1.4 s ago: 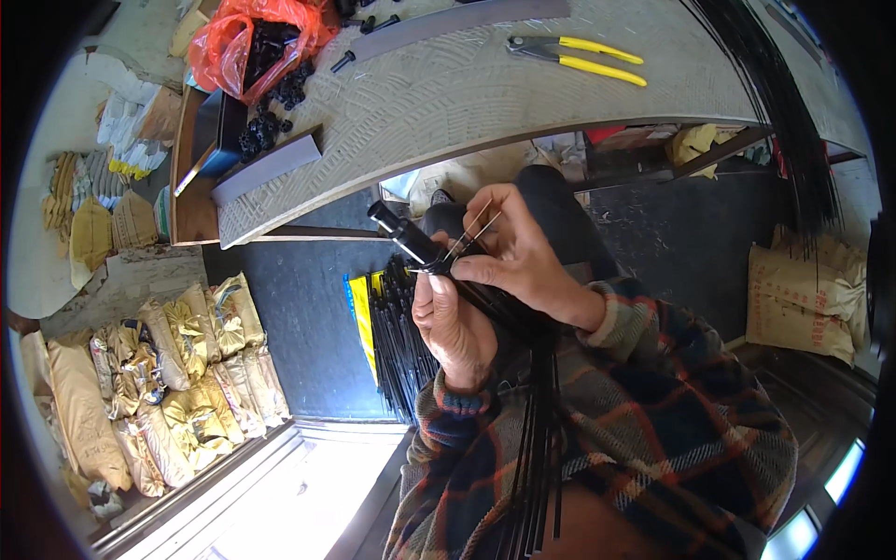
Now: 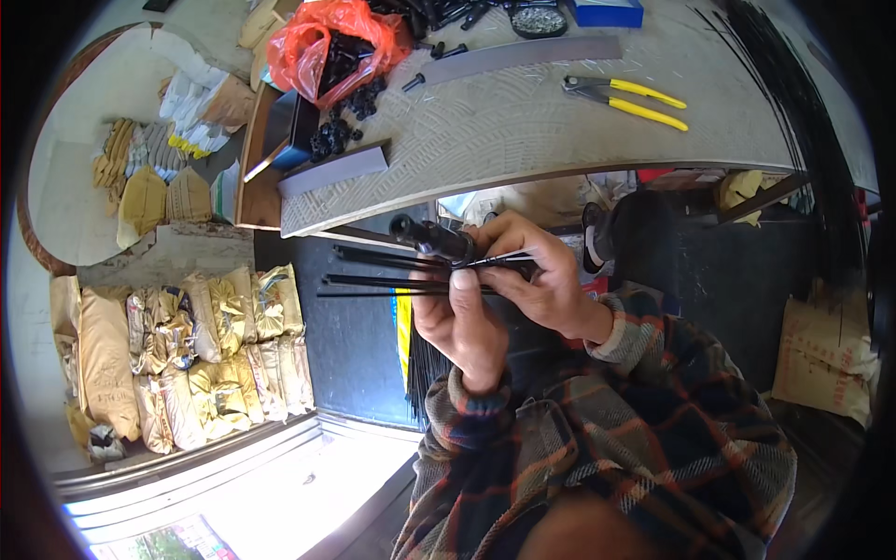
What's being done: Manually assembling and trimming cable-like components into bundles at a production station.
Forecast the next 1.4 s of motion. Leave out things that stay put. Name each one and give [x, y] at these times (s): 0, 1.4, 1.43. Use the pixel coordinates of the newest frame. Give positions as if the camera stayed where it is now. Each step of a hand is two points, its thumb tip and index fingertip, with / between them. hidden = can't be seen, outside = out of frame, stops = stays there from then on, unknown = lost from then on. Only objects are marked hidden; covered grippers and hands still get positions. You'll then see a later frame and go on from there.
black umbrella rib and shaft assembly with tie wire: [456, 253] [424, 304] [423, 305]
left hand: [467, 280]/[437, 238] [414, 320]/[416, 291] [414, 322]/[416, 292]
right hand: [481, 274]/[489, 262] [448, 317]/[449, 302] [446, 316]/[448, 302]

